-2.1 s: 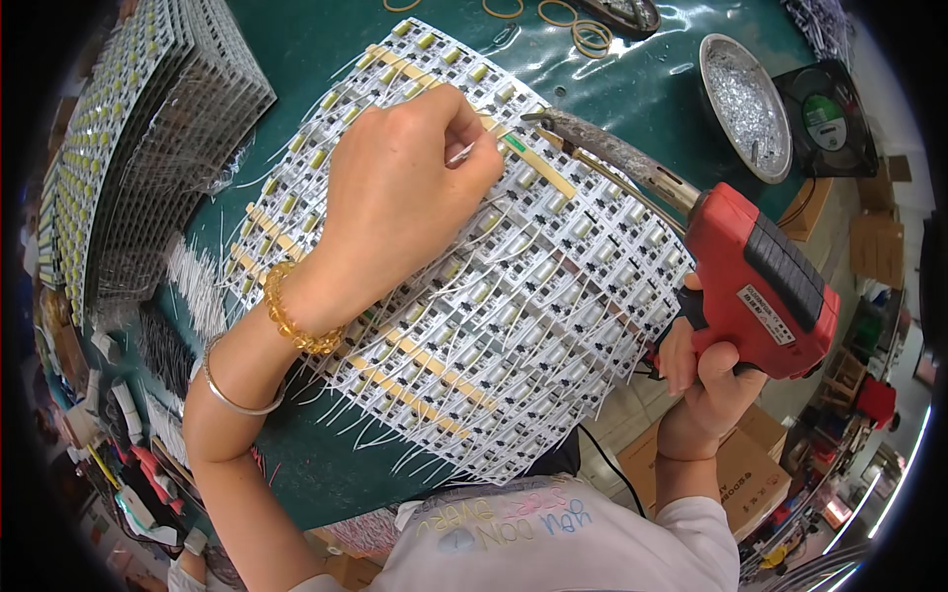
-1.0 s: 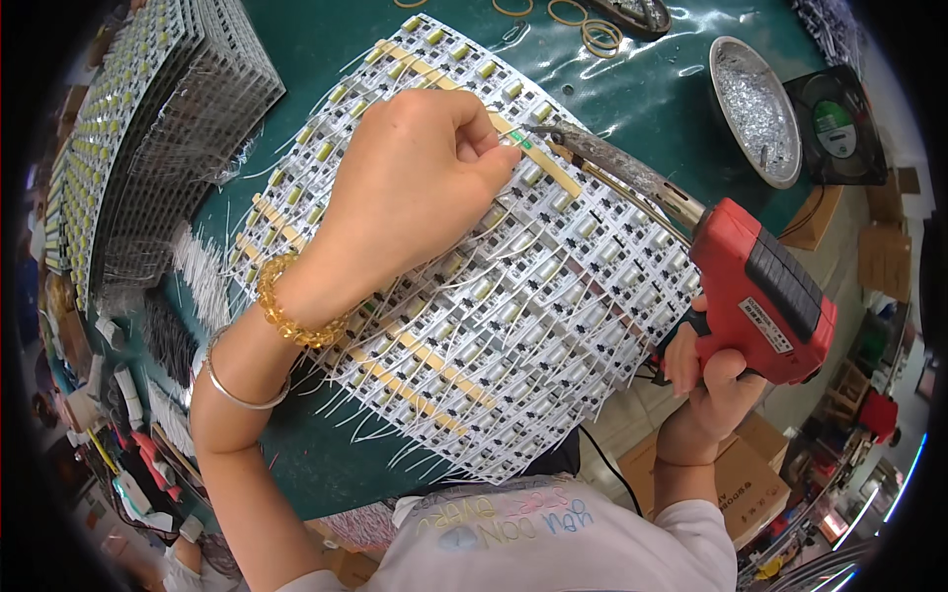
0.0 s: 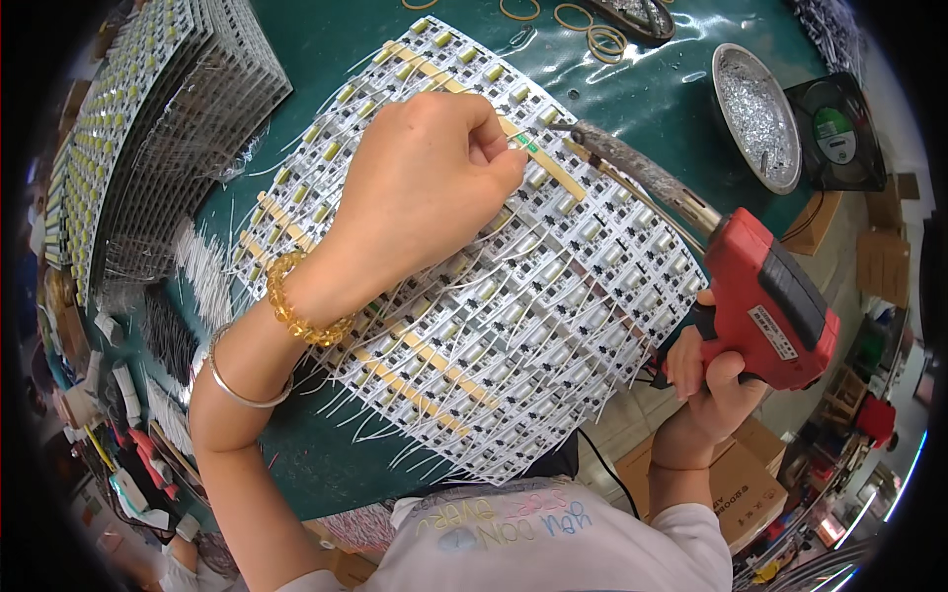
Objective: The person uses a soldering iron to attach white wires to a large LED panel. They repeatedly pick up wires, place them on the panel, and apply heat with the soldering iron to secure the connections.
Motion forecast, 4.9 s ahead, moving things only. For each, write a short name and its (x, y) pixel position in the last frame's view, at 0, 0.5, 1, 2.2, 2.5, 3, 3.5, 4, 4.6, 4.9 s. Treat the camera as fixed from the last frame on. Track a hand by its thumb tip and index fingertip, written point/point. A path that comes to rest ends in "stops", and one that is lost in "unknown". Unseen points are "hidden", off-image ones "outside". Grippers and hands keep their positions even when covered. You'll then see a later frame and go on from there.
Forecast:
red soldering gun: (742, 262) (723, 257) (743, 270) (760, 299) (746, 289) (732, 282) (742, 295) (750, 302) (729, 294) (714, 301)
small bunch of white wires: (511, 141) (513, 141) (513, 142) (531, 158) (526, 160) (520, 164) (517, 168) (523, 188) stops
right hand: (737, 357)/(712, 287) (728, 349)/(699, 308) (737, 364)/(717, 291) (745, 404)/(721, 311) (746, 390)/(709, 312) (731, 381)/(698, 327) (733, 397)/(705, 312) (741, 402)/(711, 315) (719, 388)/(696, 326) (680, 393)/(692, 323)

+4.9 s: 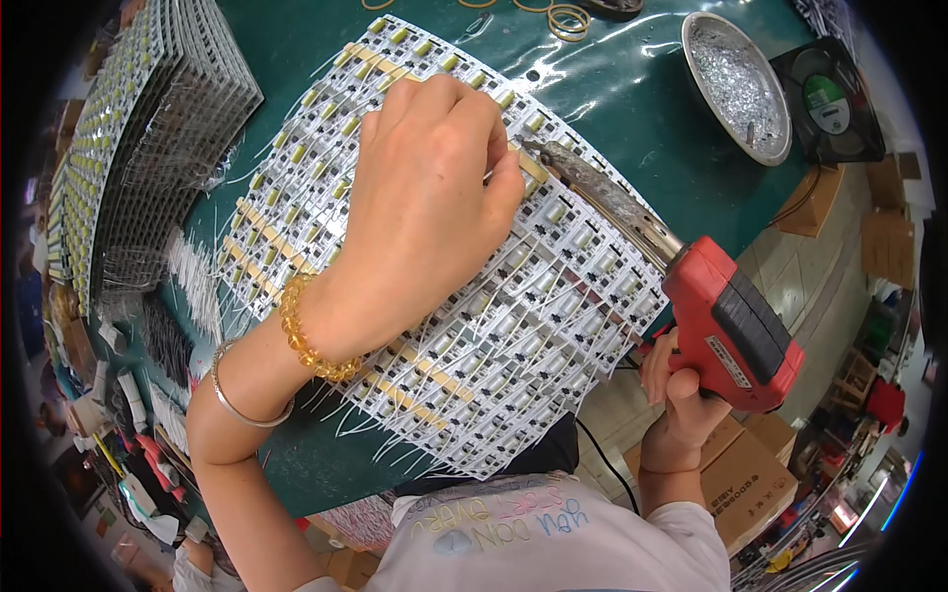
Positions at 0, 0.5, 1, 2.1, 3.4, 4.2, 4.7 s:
red soldering gun: (704, 284) (714, 278) (723, 284) (734, 328) (747, 343) stops
left hand: (501, 155)/(482, 149) (501, 153)/(482, 148) (502, 152)/(483, 147) (175, 251)/(159, 243) (181, 248)/(179, 236) (175, 209)/(170, 209) (181, 228)/(180, 228)
right hand: (667, 384)/(682, 309) (667, 378)/(689, 304) (700, 375)/(692, 300) (699, 385)/(686, 314) (715, 401)/(703, 332) stops

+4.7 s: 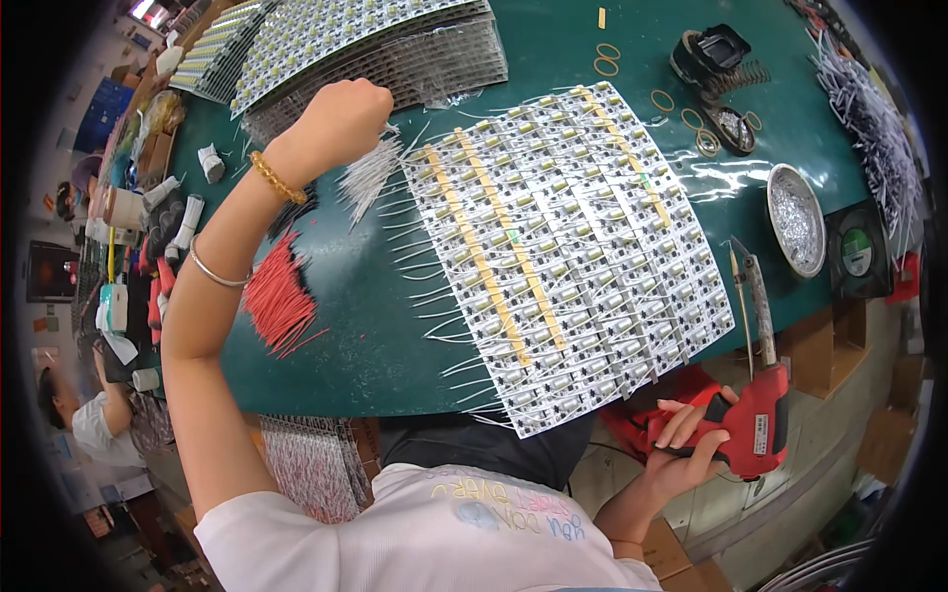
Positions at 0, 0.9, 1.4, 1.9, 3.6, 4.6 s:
red soldering gun: (764, 395) (784, 363) (776, 370) (758, 354) (754, 365) (749, 373)
small bunch of white wires: (390, 129) (650, 208) (645, 214) (649, 215) stops
left hand: (375, 120)/(372, 120) (647, 210)/(635, 202) (651, 217)/(634, 212) stops
right hand: (731, 436)/(728, 385) (753, 418)/(747, 365) (756, 431)/(734, 376) (745, 411)/(718, 380) (742, 422)/(726, 376) (727, 423)/(722, 376)

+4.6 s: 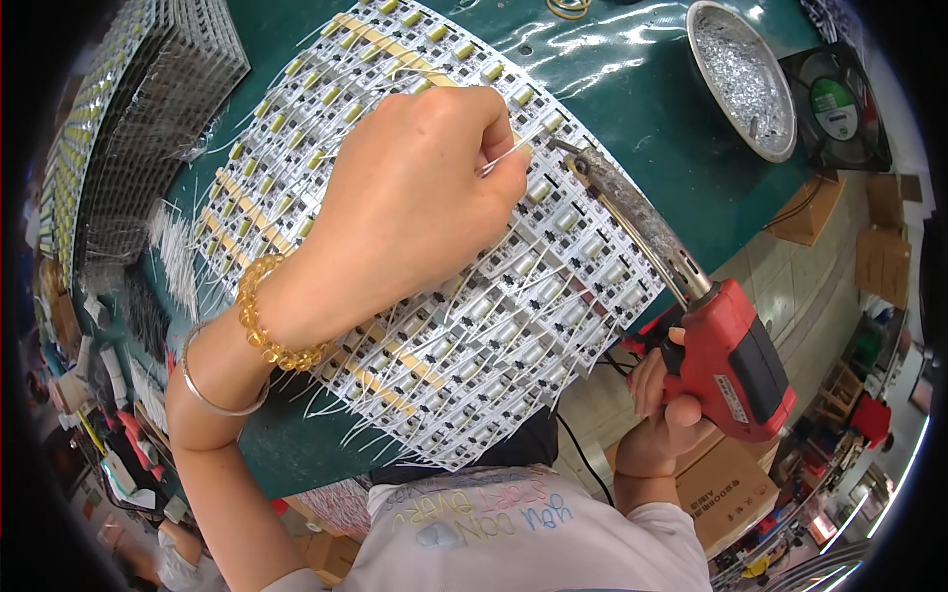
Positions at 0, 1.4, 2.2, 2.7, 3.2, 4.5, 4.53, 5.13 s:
red soldering gun: (720, 323) (719, 334) (726, 335) (748, 348) (747, 344) (727, 345) (726, 346) (709, 335)
small bunch of white wires: (507, 154) (533, 163) (552, 153) (553, 173) (555, 182) stops
left hand: (514, 154)/(478, 159) (538, 173)/(511, 175) (526, 161)/(508, 149) (540, 192)/(528, 190) (545, 203)/(526, 211) (548, 200)/(534, 214) stops
right hand: (694, 418)/(684, 319) (692, 433)/(678, 347) (694, 431)/(679, 340) (717, 441)/(696, 339) (720, 441)/(693, 340) (687, 430)/(682, 349) (686, 428)/(682, 348) (693, 424)/(681, 343)

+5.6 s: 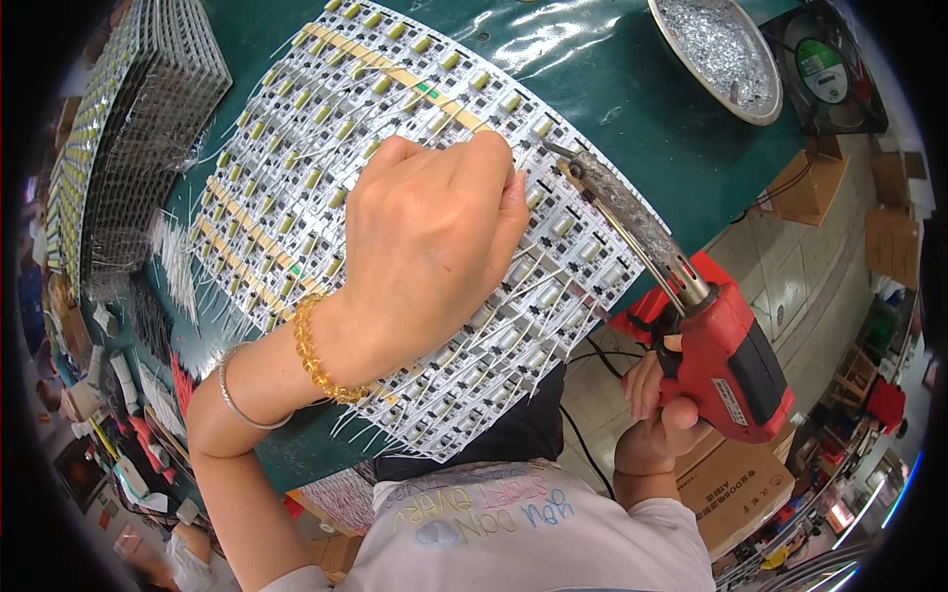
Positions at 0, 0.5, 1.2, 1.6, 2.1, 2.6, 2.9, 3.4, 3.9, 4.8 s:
red soldering gun: (717, 324) (753, 327) (748, 347) (726, 331) (733, 340) (744, 347) (724, 348) (723, 355) (724, 352) (719, 348)
small bunch of white wires: (520, 166) (512, 208) (533, 173) (533, 175) (531, 173) (554, 193) (551, 186) (557, 187) (550, 185) (547, 189)
left hand: (516, 179)/(496, 193) (471, 220)/(469, 211) (526, 188)/(511, 191) (523, 191)/(508, 193) (523, 189)/(507, 192) (541, 205)/(526, 209) (535, 195)/(520, 201) (537, 194)/(527, 204) (536, 196)/(524, 203) (536, 204)/(518, 208)
right hand: (695, 416)/(678, 326) (718, 431)/(696, 327) (716, 449)/(696, 340) (698, 437)/(673, 346) (697, 438)/(682, 344) (714, 447)/(688, 338) (704, 443)/(676, 344) (675, 446)/(678, 363) (700, 449)/(681, 342) (690, 444)/(678, 332)

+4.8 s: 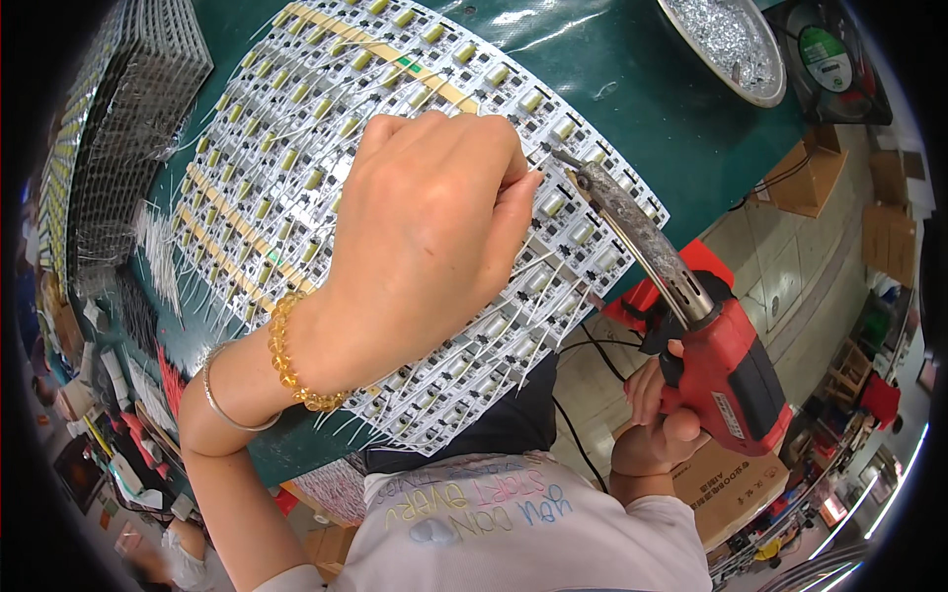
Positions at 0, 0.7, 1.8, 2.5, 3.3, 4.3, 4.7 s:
red soldering gun: (718, 339) (722, 339) (720, 342) (729, 338) (746, 344) (721, 344) (718, 347)
small bunch of white wires: (535, 167) (534, 165) (532, 167) (530, 168) (575, 176) (555, 170) (556, 171)
left hand: (523, 184)/(503, 187) (520, 182)/(501, 185) (520, 182)/(501, 185) (516, 180)/(501, 182) (533, 172)/(529, 172) (550, 179)/(516, 193) (549, 179)/(516, 192)
right hand: (688, 440)/(675, 321) (695, 437)/(679, 328) (690, 439)/(675, 344) (704, 432)/(686, 328) (713, 434)/(696, 336) (690, 439)/(680, 352) (691, 441)/(664, 360)

